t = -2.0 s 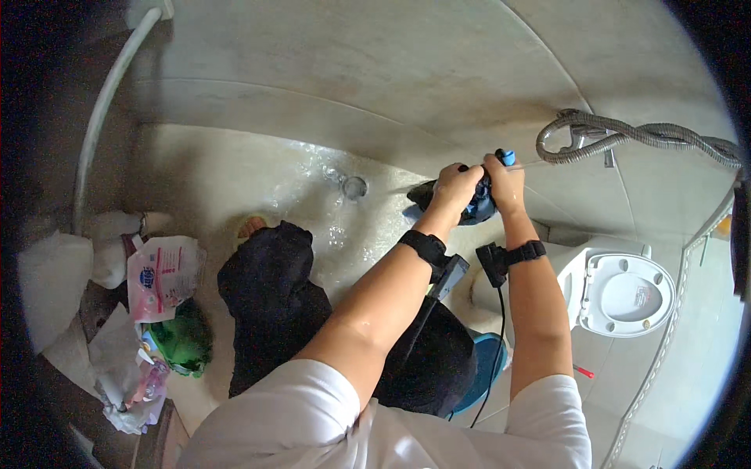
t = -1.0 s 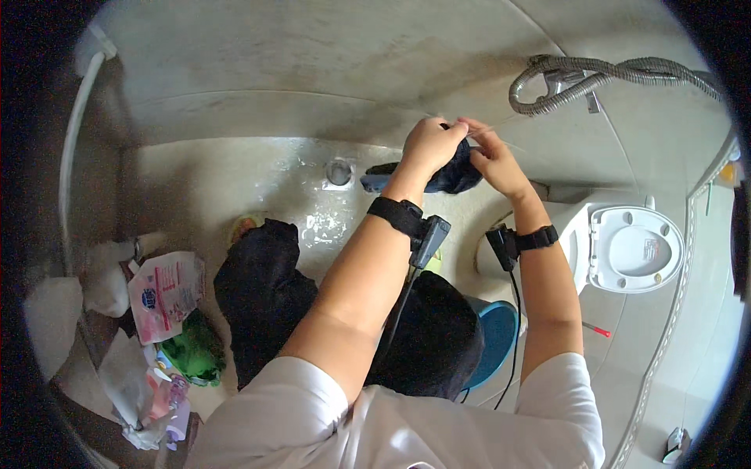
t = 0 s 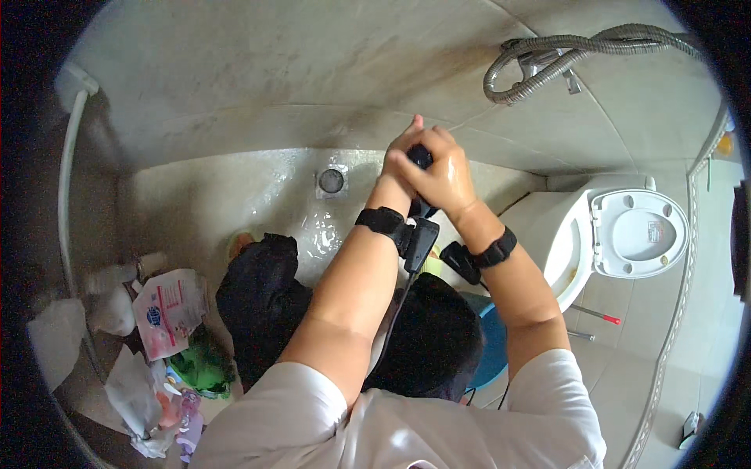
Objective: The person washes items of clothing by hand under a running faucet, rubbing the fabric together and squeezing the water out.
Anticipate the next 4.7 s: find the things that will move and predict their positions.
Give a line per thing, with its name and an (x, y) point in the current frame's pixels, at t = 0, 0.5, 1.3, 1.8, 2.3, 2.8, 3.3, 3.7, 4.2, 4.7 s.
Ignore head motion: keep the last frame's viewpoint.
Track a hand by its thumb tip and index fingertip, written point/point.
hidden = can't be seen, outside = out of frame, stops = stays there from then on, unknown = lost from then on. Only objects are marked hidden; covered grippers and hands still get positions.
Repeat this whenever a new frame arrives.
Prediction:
black and blue garment: (420, 164) (441, 164) (438, 149) (438, 164) (445, 173) (431, 140) (413, 156) (408, 158) (403, 175) (415, 168)
left hand: (411, 114)/(426, 129) (429, 116)/(430, 115) (427, 108)/(430, 106) (429, 121)/(439, 127) (432, 119)/(421, 101) (462, 132)/(450, 125) (420, 106)/(423, 113) (413, 114)/(422, 124) (454, 146)/(425, 132) (456, 128)/(427, 111)
right hand: (405, 150)/(410, 138) (450, 126)/(453, 114) (448, 114)/(448, 108) (440, 101)/(445, 109) (465, 128)/(454, 129) (462, 138)/(450, 142) (448, 115)/(448, 103) (427, 103)/(425, 109) (450, 163)/(454, 160) (389, 209)/(355, 217)

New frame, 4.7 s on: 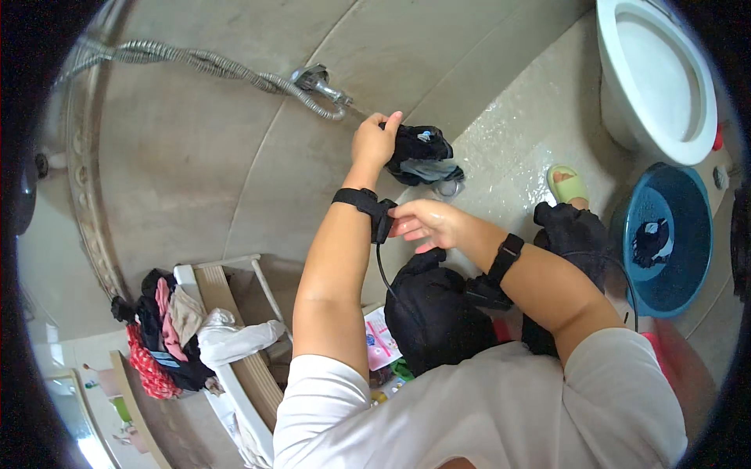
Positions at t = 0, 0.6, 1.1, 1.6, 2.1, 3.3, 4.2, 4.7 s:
black and blue garment: (420, 155) (424, 164) (421, 159) (414, 158) (409, 159) (411, 173) (410, 147) (397, 136)
left hand: (401, 112)/(388, 121) (410, 125)/(391, 130) (394, 117)/(381, 123) (383, 110)/(374, 121) (373, 109)/(377, 122) (356, 119)/(370, 108) (382, 112)/(389, 118) (392, 125)/(393, 111)
right hand: (390, 208)/(391, 223) (377, 211)/(372, 230) (376, 216)/(372, 234) (388, 204)/(381, 225) (403, 120)/(419, 115) (348, 131)/(358, 127) (379, 101)/(388, 99) (388, 118)/(389, 112)

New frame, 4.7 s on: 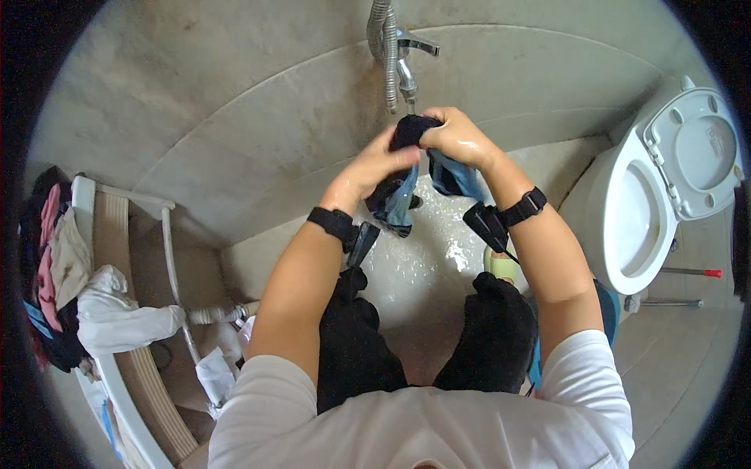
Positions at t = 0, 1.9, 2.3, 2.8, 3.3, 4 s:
black and blue garment: (413, 158) (403, 178) (414, 159) (414, 182) (416, 169) (413, 163)
left hand: (424, 147)/(417, 130) (426, 139)/(404, 127) (397, 150)/(396, 135) (393, 136)/(407, 141) (379, 134)/(394, 136) (386, 139)/(385, 145)
right hand: (420, 137)/(417, 130) (410, 168)/(402, 139) (439, 131)/(434, 109) (392, 124)/(398, 122) (369, 162)/(372, 153) (418, 169)/(421, 155)

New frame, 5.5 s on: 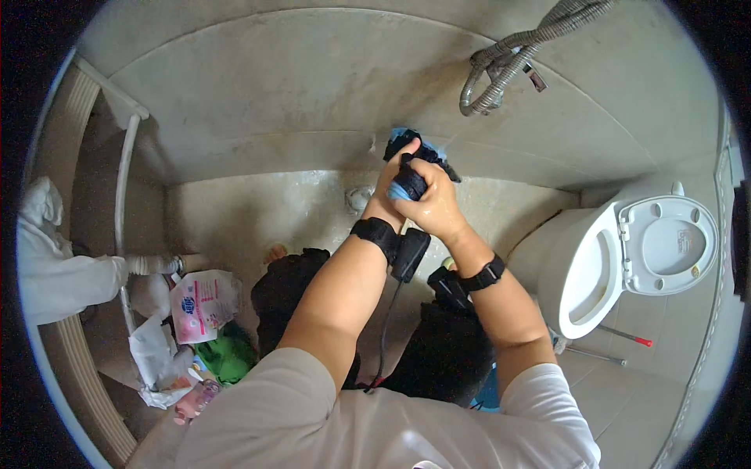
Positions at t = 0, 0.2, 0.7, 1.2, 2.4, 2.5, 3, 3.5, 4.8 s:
black and blue garment: (411, 164) (399, 147) (427, 153) (446, 164) (448, 163) (446, 160) (442, 159) (434, 167) (405, 159)
left hand: (410, 135)/(420, 154) (417, 145)/(426, 145) (404, 145)/(410, 164) (441, 159)/(427, 111) (444, 137)/(446, 133) (451, 137)/(458, 135) (457, 152)/(447, 115) (396, 123)/(422, 135) (424, 140)/(431, 144)
right hand: (395, 192)/(398, 172) (412, 144)/(421, 141) (450, 143)/(454, 130) (453, 141)/(453, 132) (467, 147)/(465, 129) (453, 159)/(471, 120) (453, 155)/(456, 129) (455, 146)/(457, 123) (402, 151)/(415, 139)

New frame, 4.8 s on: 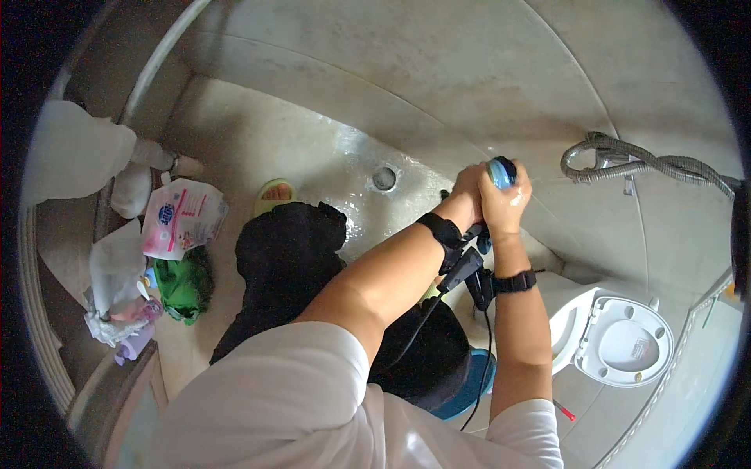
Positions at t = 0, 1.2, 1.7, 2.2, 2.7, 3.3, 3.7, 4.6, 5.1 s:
black and blue garment: (495, 185) (504, 208) (513, 219) (511, 202) (521, 199) (533, 207) (531, 207) (532, 203) (519, 204)
left hand: (517, 180)/(520, 186) (504, 172)/(510, 184) (503, 190)/(505, 207) (515, 157)/(517, 184) (530, 177)/(522, 173) (544, 205)/(548, 196) (556, 179)/(545, 175) (537, 161)/(538, 169) (618, 215)/(625, 213)
right hand: (503, 179)/(516, 177) (524, 248)/(535, 219) (550, 201)/(526, 186) (529, 193)/(532, 186) (549, 192)/(536, 179) (541, 190)/(529, 179) (550, 197)/(535, 175) (562, 198)/(549, 189) (556, 177)/(544, 173)

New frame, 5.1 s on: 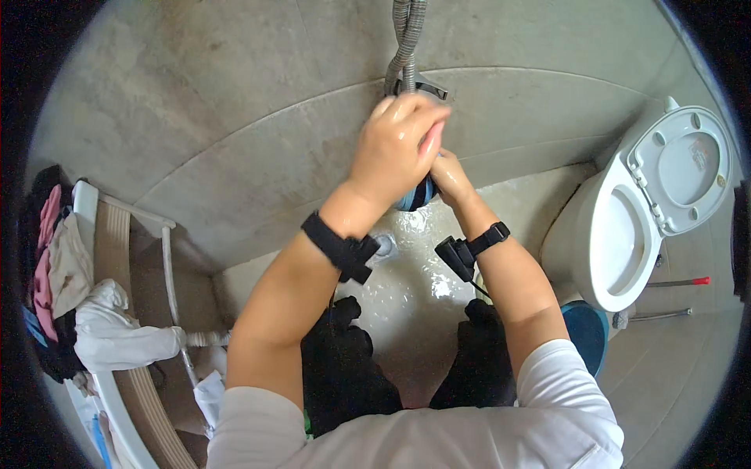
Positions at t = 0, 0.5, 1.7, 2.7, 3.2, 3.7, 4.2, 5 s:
black and blue garment: (415, 193) (410, 189) (421, 241) (421, 255) (412, 304) (415, 285) (553, 354) hidden
left hand: (435, 122)/(439, 111) (456, 94)/(453, 87) (410, 217)/(407, 208) (437, 310)/(433, 302) (427, 340)/(427, 334) (404, 331)/(416, 329) (416, 310)/(445, 302) unknown
right hand: (412, 146)/(409, 152) (411, 147)/(409, 153) (438, 212)/(422, 214) (396, 214)/(409, 236) (391, 291)/(395, 294) (405, 274)/(402, 261) (584, 337)/(595, 329) (429, 337)/(421, 314)

